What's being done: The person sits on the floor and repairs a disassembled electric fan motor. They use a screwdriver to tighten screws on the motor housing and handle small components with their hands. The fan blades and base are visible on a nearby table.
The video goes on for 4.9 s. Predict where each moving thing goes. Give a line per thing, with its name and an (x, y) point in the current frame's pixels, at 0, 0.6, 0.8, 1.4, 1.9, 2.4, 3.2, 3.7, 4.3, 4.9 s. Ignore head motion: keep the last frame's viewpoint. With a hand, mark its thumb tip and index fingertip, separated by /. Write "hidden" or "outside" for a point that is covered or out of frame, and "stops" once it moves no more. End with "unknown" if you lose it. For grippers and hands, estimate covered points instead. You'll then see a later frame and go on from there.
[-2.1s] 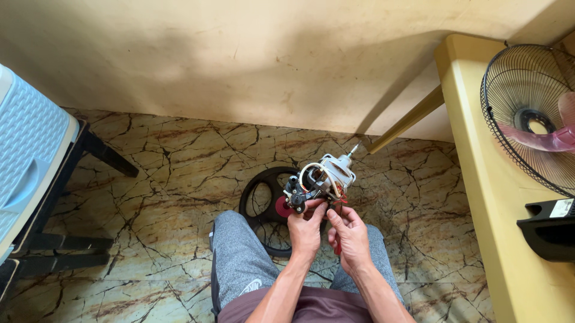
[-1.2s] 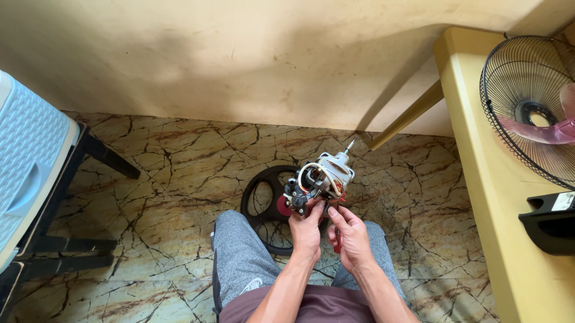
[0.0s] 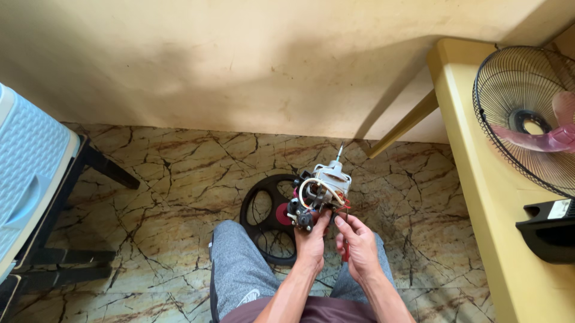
red-handled screwdriver: (346, 247) (346, 247) (344, 248) (350, 233) hidden hidden hidden hidden hidden hidden
left hand: (328, 212)/(328, 211) (326, 215)/(327, 209) (323, 214)/(322, 210) (323, 214)/(322, 211) (320, 215)/(323, 210) (309, 216)/(309, 210) (309, 214)/(310, 209) (313, 214)/(313, 210) (318, 218)/(318, 212) (324, 217)/(322, 214)
right hand: (339, 219)/(337, 215) (338, 222)/(335, 217) (334, 222)/(332, 218) (334, 223)/(337, 215) (328, 225)/(335, 219) (319, 222)/(324, 216) (319, 221)/(324, 217) (322, 225)/(327, 220) (328, 226)/(333, 219) (334, 224)/(334, 217)

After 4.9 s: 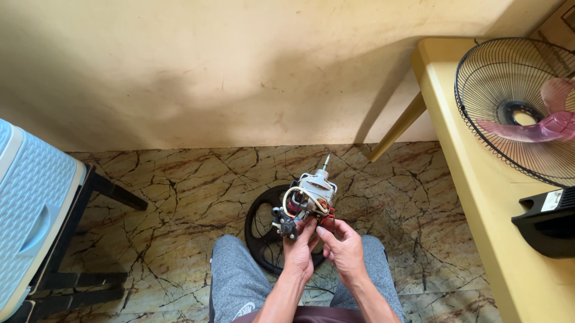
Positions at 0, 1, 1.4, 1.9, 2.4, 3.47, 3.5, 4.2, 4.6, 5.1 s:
red-handled screwdriver: hidden hidden (341, 235) (340, 238) (336, 250) (341, 249) (341, 249) (344, 254) (341, 259) (329, 252)
right hand: (321, 229)/(322, 222) (325, 229)/(325, 221) (325, 228)/(328, 220) (327, 228)/(328, 222) (322, 228)/(322, 221) (326, 227)/(328, 220) (326, 227)/(328, 220) (332, 226)/(330, 219) (341, 244)/(339, 227) (328, 253)/(326, 239)

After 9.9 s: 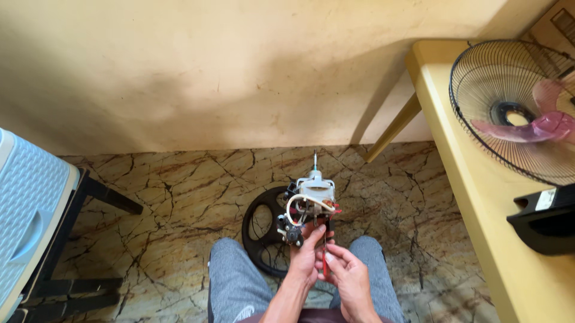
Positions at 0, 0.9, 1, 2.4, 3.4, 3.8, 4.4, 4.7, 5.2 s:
left hand: (323, 228)/(323, 221) (323, 230)/(320, 220) (324, 231)/(320, 220) (323, 229)/(322, 220) (324, 231)/(324, 223) (324, 231)/(321, 221) (323, 232)/(320, 220) (323, 236)/(323, 227) (315, 258)/(309, 264)

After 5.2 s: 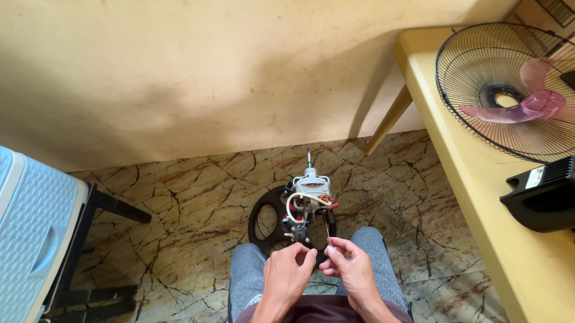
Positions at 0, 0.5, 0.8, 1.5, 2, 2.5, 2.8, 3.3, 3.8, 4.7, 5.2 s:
red-handled screwdriver: (329, 244) (331, 245) (329, 247) (329, 243) (332, 241) (335, 239) (336, 234) (339, 234) (340, 234) (336, 232) (344, 235)
left hand: (314, 250)/(309, 256) (316, 221)/(321, 177) (312, 220)/(330, 179) (316, 216)/(329, 176) (318, 216)/(328, 176) (321, 214)/(328, 175) (322, 214)/(328, 176) (322, 213)/(328, 176) (321, 211)/(327, 174) stops
right hand: (330, 249)/(328, 241) (334, 254)/(331, 245) (332, 253)/(327, 244) (328, 247)/(325, 237) (331, 245)/(328, 236) (336, 243)/(331, 234) (337, 236)/(337, 231) (334, 232)/(337, 228) (335, 231)/(337, 223) (335, 233)/(331, 230) (336, 233)/(340, 230)

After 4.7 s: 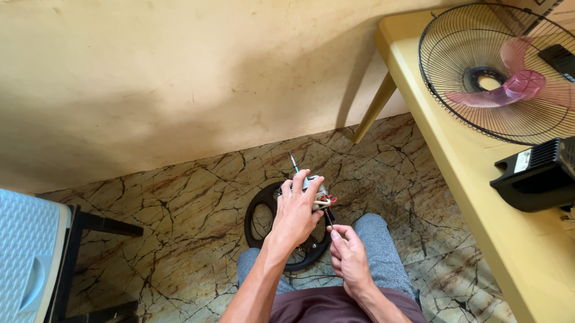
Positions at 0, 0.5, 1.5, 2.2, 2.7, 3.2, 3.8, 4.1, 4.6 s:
right hand: (334, 236)/(330, 232) (336, 236)/(339, 232) (340, 215)/(331, 226) (342, 217)/(330, 227) (334, 242)/(331, 228) (332, 242)/(328, 234) (335, 239)/(334, 232) (339, 232)/(326, 234) (335, 235)/(335, 231)

